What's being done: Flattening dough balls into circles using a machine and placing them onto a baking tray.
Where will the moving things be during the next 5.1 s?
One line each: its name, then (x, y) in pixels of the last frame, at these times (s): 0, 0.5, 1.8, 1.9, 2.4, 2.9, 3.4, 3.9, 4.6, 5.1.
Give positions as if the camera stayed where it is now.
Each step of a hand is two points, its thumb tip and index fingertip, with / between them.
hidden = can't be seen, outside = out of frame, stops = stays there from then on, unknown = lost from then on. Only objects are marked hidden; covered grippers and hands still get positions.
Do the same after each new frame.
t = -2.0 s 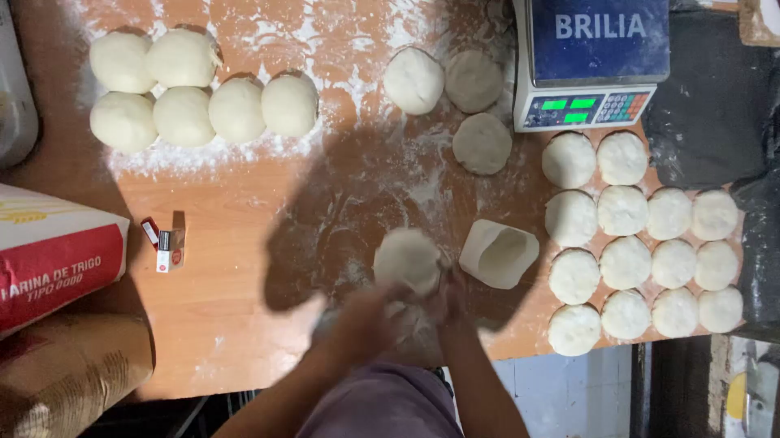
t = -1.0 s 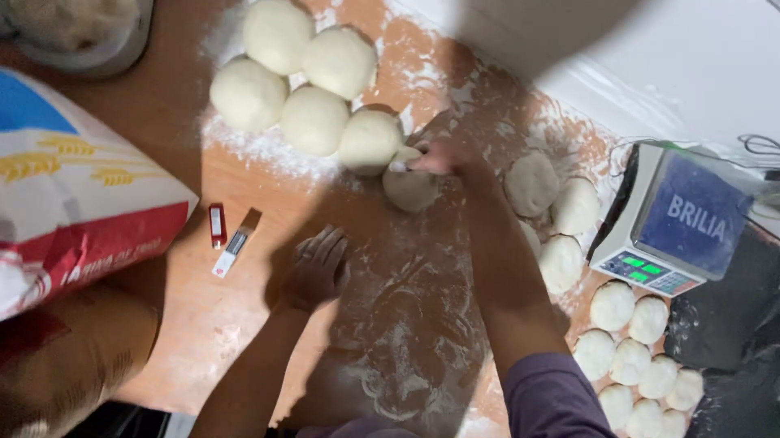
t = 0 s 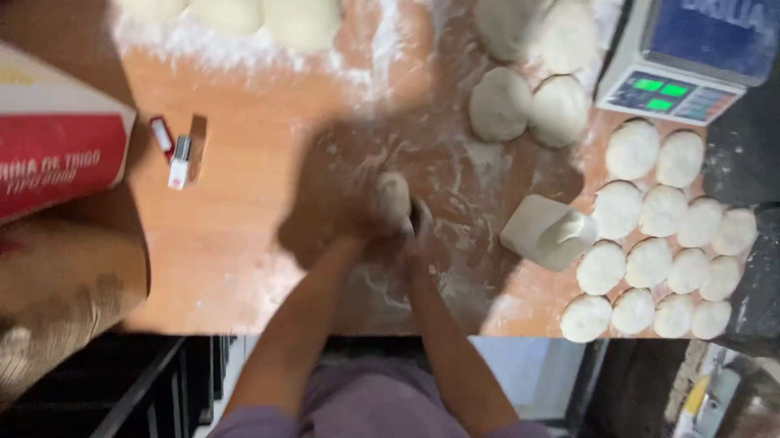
dough piece: (391, 198) (391, 202) (421, 284) (428, 290) (437, 80) (429, 9) stops
dough piece: (301, 21) (301, 21) (301, 21) (301, 21) (301, 21) (290, 13) (341, 138) (384, 198) (396, 214) (415, 241)
left hand: (390, 232)/(380, 200) (425, 211)/(427, 175) (408, 297)/(412, 268) (425, 311)/(430, 284) (316, 144)/(311, 129) (283, 126)/(275, 104) (263, 130)/(258, 110) (376, 209)/(371, 185) (425, 222)/(423, 187) (403, 267)/(404, 256)
right hand: (412, 225)/(418, 207) (457, 234)/(443, 223) (452, 307)/(441, 297) (457, 304)/(434, 294) (463, 82)/(460, 82) outside (338, 145)/(348, 113) (403, 205)/(402, 185) (452, 234)/(439, 228) (450, 276)/(441, 262)

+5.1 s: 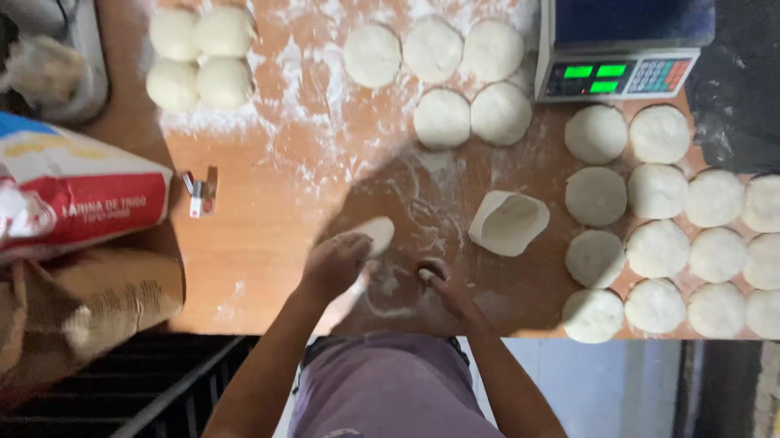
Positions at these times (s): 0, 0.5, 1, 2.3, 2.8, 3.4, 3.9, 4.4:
dough piece: (370, 237) (378, 253) (390, 266) hidden hidden (385, 121) stops
dough piece: (224, 33) (224, 33) (224, 33) (224, 33) (232, 36) (324, 196) (319, 209) (325, 212)
left hand: (365, 261)/(365, 251) (400, 267)/(397, 231) (378, 287)/(386, 264) (251, 171)/(241, 156) (248, 174)/(237, 158) (259, 193)/(257, 184) (314, 203)/(310, 186) (354, 203)/(351, 180)
right hand: (425, 274)/(421, 263) (430, 294)/(428, 283) (412, 266)/(389, 265) outside (208, 37)/(216, 23) (334, 191)/(346, 169) (350, 191)/(354, 180) (399, 222)/(398, 212)

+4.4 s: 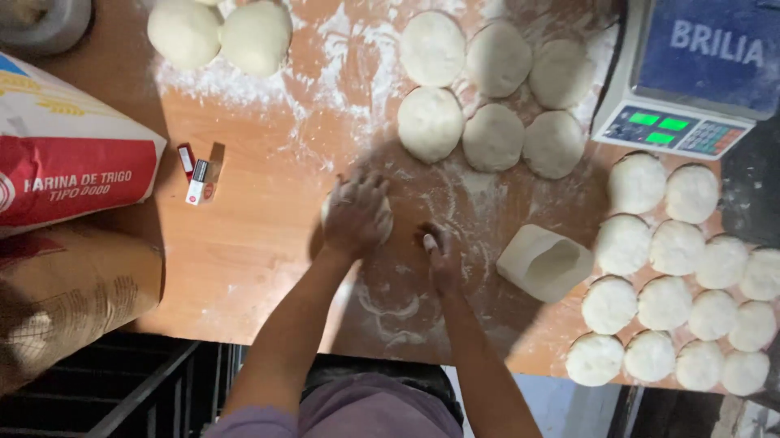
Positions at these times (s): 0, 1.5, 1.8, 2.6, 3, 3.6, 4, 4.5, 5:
dough piece: (357, 215) (465, 306) (474, 303) (379, 118) (364, 37) stops
dough piece: outside outside outside outside outside outside (355, 50) (361, 281) (361, 270)
left hand: (389, 208)/(388, 180) (462, 344)/(479, 318) (481, 321)/(492, 287) (297, 189)/(296, 180) (273, 171)/(269, 156) (269, 173)/(262, 154) (257, 163)/(249, 142) (326, 295)/(309, 271) (386, 266)/(384, 245)
right hand: (431, 233)/(427, 220) (505, 324)/(500, 312) (498, 329)/(493, 316) (407, 118)/(399, 127) (322, 67)/(330, 50) outside (287, 75)/(311, 55) (365, 286)/(376, 254) (437, 279)/(436, 263)

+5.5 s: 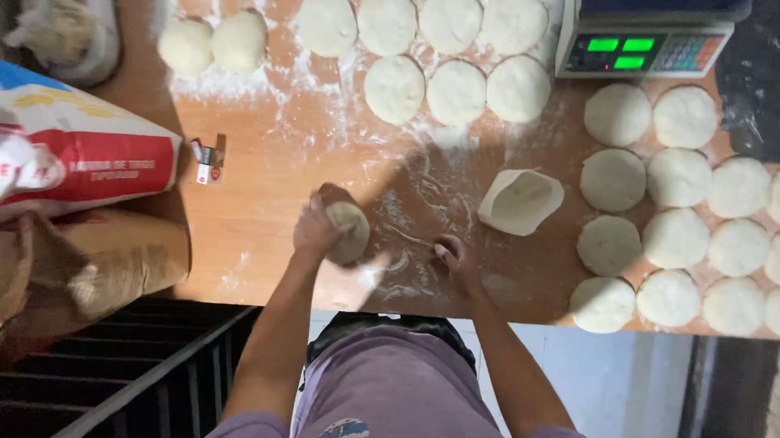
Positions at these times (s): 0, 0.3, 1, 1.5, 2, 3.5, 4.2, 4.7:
dough piece: (346, 232) (363, 237) (393, 252) (395, 255) (384, 223) (326, 92) (333, 83) (333, 83)
dough piece: (240, 43) (240, 43) (240, 43) (240, 43) (240, 43) (240, 43) (222, 66) (341, 201)
left hand: (353, 223)/(329, 199) (362, 247)/(355, 232) (422, 257)/(418, 223) (390, 261)/(380, 244) (359, 244)/(374, 233) (318, 97)/(314, 92) (239, 118)/(239, 113) (321, 200)/(308, 174)
right hand: (441, 243)/(436, 236) (448, 251)/(443, 243) (446, 259)/(442, 251) (419, 247)/(425, 229) (418, 241)/(410, 233) (374, 154)/(378, 150) (220, 58)/(226, 30) (348, 186)/(353, 171)

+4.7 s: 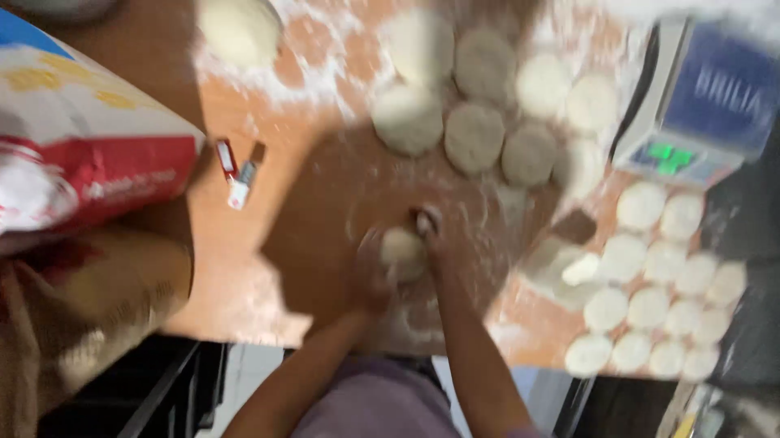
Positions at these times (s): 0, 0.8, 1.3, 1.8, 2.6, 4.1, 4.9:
dough piece: (402, 253) (435, 274) (436, 304) (468, 310) (462, 316) (377, 45) (377, 45)
dough piece: (240, 28) (240, 28) (240, 28) (240, 28) (240, 28) (455, 298) (453, 301)
left hand: (391, 256)/(381, 226) (465, 270)/(458, 239) (434, 303)/(433, 273) (480, 320)/(484, 294) (492, 345)/(476, 319) (447, 286)/(441, 261) (473, 303)/(467, 268)
right hand: (408, 235)/(410, 216) (474, 301)/(472, 290) (478, 309)/(473, 298) (487, 317)/(481, 307) (465, 293)/(443, 288) (489, 299)/(492, 285) (502, 313)/(494, 299)

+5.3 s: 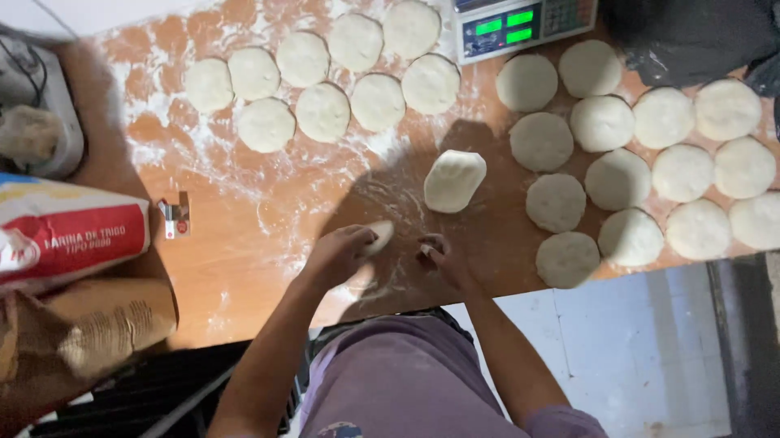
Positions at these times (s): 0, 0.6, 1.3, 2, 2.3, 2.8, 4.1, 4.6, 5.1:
dough piece: (374, 237) (374, 223) (386, 160) (396, 160) (390, 165) (192, 130) hidden hidden hidden
white plastic flour scoop: (455, 181) (455, 181) (455, 181) (455, 181) (455, 181) (455, 181) (509, 227) outside outside
left hand: (366, 254)/(370, 242) (396, 225)/(378, 192) (376, 196)/(372, 193) (393, 157)/(353, 137) (379, 170)/(378, 157) (223, 152)/(208, 129) unknown
right hand: (425, 248)/(420, 243) (425, 246)/(422, 239) (425, 242)/(423, 239) (427, 236)/(423, 237) (429, 234)/(423, 234) (434, 233)/(432, 236) (539, 248)/(531, 239) outside outside

